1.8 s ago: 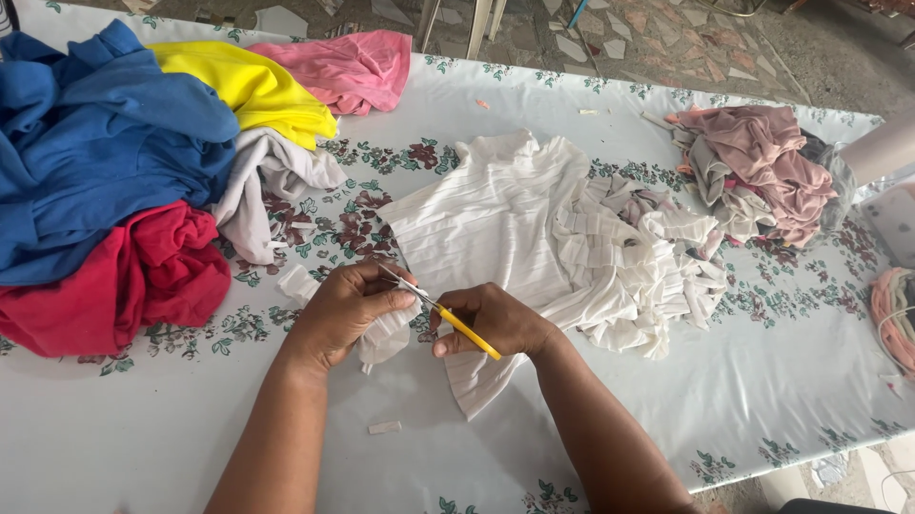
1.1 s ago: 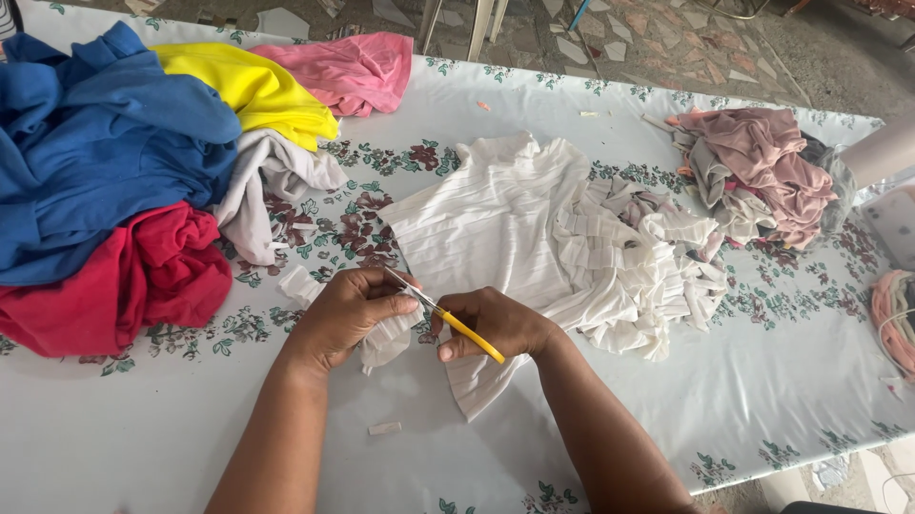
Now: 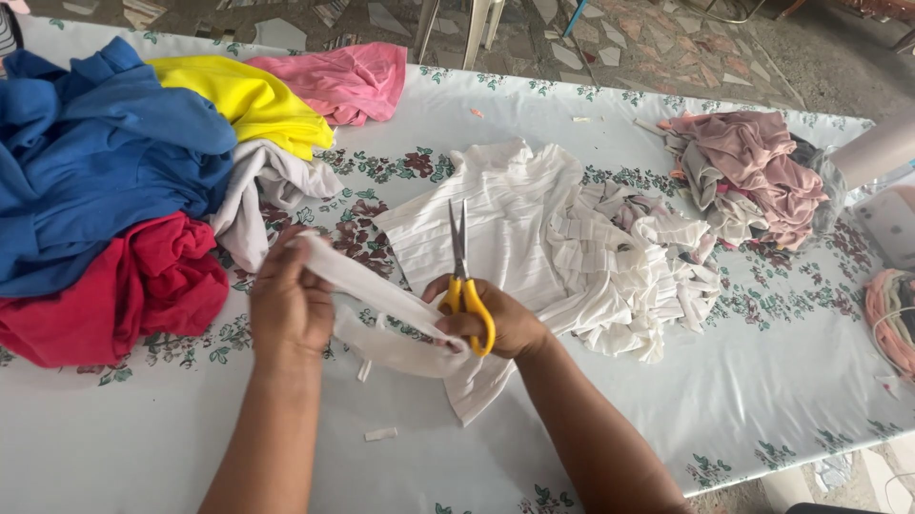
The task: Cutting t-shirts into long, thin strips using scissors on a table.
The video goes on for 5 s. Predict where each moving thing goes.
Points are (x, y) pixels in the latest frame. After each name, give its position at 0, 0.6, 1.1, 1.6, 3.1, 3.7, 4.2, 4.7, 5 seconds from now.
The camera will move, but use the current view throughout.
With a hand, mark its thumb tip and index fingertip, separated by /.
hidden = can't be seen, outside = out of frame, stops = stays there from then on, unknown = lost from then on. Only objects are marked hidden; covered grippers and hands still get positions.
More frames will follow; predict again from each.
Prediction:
yellow-handled scissors: (462, 283) (696, 232) (631, 220) (603, 227) (524, 156) (563, 139) (507, 207) (492, 250) (501, 216)
white ribbed t-shirt: (493, 243) (493, 243) (479, 267) (472, 253) (484, 276) (480, 263) (479, 266) (467, 253) (467, 253)
white fabric strip: (389, 307) (610, 244) (588, 232) hidden hidden hidden hidden hidden hidden
left hand: (296, 244)/(295, 232) (426, 293)/(418, 260) (370, 224)/(361, 209) (320, 182)/(318, 176) (403, 202)/(412, 192) (387, 181)/(379, 177) (456, 208)/(430, 182) (459, 267)/(436, 221) (451, 221)/(418, 190)
right hand: (438, 329)/(426, 298) (672, 205)/(690, 213) (616, 230)/(647, 203) (588, 233)/(608, 213) (516, 169)/(530, 149) (541, 146)/(557, 141) (490, 220)/(509, 186) (471, 275)/(492, 234) (477, 238)/(505, 203)

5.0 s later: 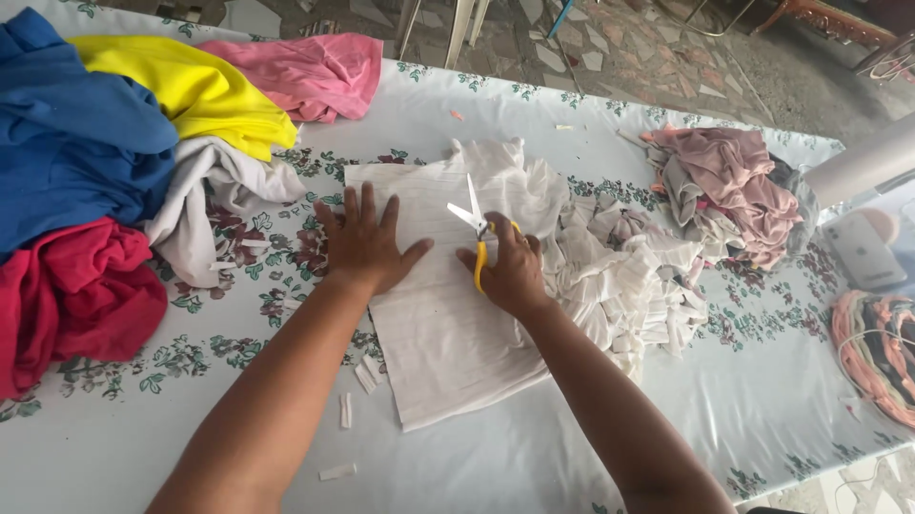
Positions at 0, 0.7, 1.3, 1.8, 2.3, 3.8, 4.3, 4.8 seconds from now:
yellow-handled scissors: (482, 233) (486, 212) (479, 277) (517, 342) (518, 317) (466, 455) (473, 489) (458, 487)
left hand: (428, 238)/(393, 200) (435, 225)/(407, 187) (433, 387)/(412, 308) (377, 394)/(389, 396) (419, 409)/(413, 434) (418, 430)/(423, 431) (418, 415)/(415, 424) (427, 412)/(419, 404)
right hand: (456, 257)/(487, 219) (466, 228)/(496, 195) (438, 289)/(458, 253) (487, 356)/(481, 317) (507, 315)/(484, 302) (456, 457)/(437, 473) (467, 499)/outside (451, 492)/outside

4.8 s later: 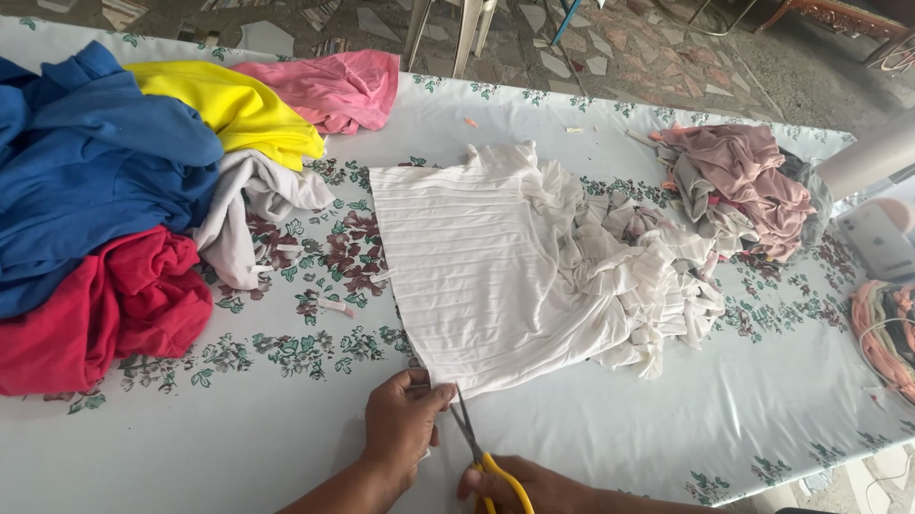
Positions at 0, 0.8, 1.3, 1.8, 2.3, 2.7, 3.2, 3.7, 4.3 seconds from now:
yellow-handled scissors: (480, 458) (477, 434) (476, 432) (475, 428) (475, 411) (471, 398) (469, 396) (468, 389) (466, 376)
left hand: (449, 390)/(441, 384) (446, 392)/(436, 380) (446, 393)/(437, 381) (445, 391)/(441, 378) (454, 392)/(460, 388) stops
right hand: (475, 461)/(467, 501) (462, 447)/(472, 480) (460, 445)/(472, 478) (458, 439)/(473, 476) (457, 424)/(477, 462) (451, 403)/(470, 443) (448, 399)/(468, 441) (446, 386)/(469, 434) (445, 381)/(457, 413)

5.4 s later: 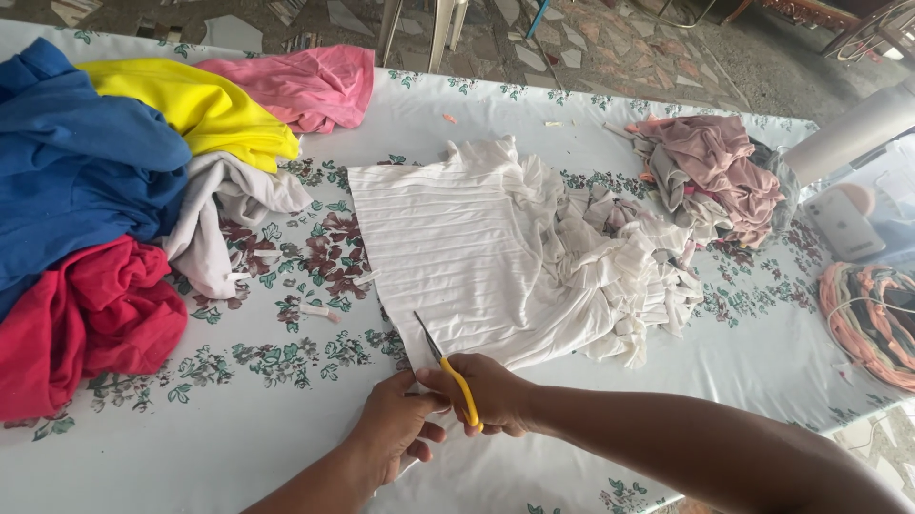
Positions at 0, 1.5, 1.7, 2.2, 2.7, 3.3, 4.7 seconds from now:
yellow-handled scissors: (445, 364) (432, 335) (434, 330) (431, 325) (431, 325) (431, 330) (415, 285)
left hand: (443, 403)/(447, 388) (436, 412)/(437, 399) (437, 421)/(437, 406) (457, 433)/(459, 386) (461, 429)/(463, 399) (462, 433)/(459, 423) (461, 433)/(459, 423)
right hand: (421, 372)/(432, 400) (408, 341)/(427, 372) (414, 335)/(439, 365) (408, 332)/(430, 364) (406, 333)/(429, 362) (405, 340)/(436, 371) (389, 287)/(416, 327)

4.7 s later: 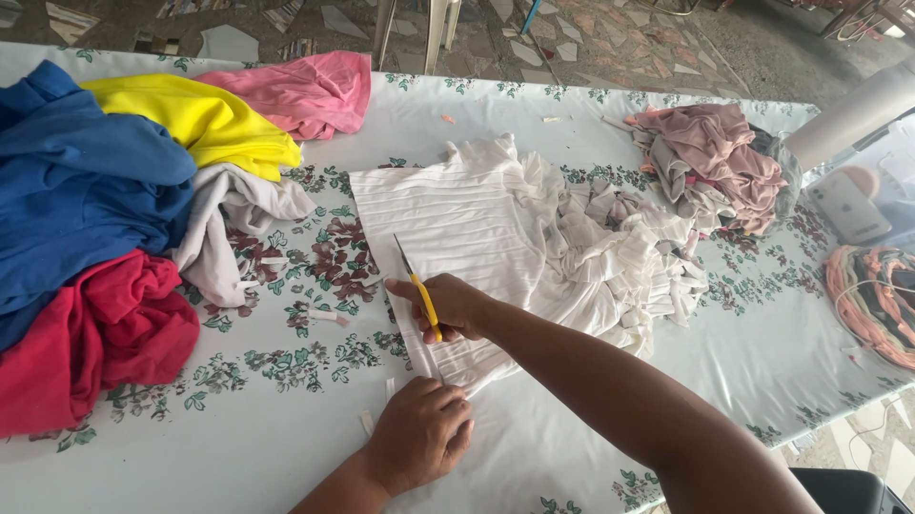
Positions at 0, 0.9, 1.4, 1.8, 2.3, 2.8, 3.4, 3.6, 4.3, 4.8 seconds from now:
yellow-handled scissors: (416, 280) (415, 272) (407, 258) (405, 252) (401, 242) (398, 235) (398, 225) (397, 225) (396, 222) (400, 231)
left hand: (468, 424)/(465, 415) (466, 424)/(464, 417) (468, 426)/(463, 417) (468, 426)/(463, 417) (467, 427)/(462, 420) (468, 430)/(465, 421) (467, 430)/(465, 420) (468, 428)/(467, 416) (454, 402)/(458, 394) (470, 420)/(471, 419)
right hand: (390, 283)/(420, 321) (390, 278)/(420, 310) (383, 265)/(413, 300) (381, 254)/(411, 291) (377, 241)/(405, 285) (373, 231)/(400, 279) (372, 223)/(404, 266) (371, 224)/(400, 259) (371, 218)/(396, 259) (375, 227)/(394, 266)

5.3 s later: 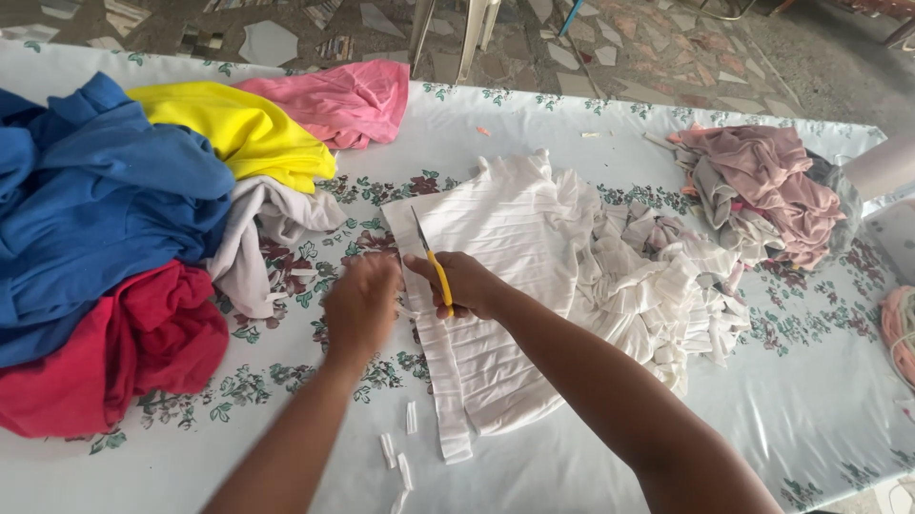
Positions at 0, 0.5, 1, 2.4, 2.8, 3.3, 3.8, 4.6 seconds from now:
yellow-handled scissors: (432, 256) (438, 272) (442, 277) (445, 278) (440, 278) (441, 273) (440, 273) (429, 273)
left hand: (391, 266)/(391, 292) (403, 210)/(377, 201) (415, 238)/(405, 201) (423, 246)/(402, 204) (418, 245)/(402, 208) (422, 262)/(401, 221) (428, 267)/(407, 220) (399, 229)/(401, 239)
right hand: (410, 258)/(430, 284) (419, 281)/(434, 302) (420, 290)/(438, 304) (425, 289)/(441, 306) (422, 290)/(437, 304) (422, 285)/(435, 300) (421, 286)/(435, 298) (408, 287)/(421, 298)

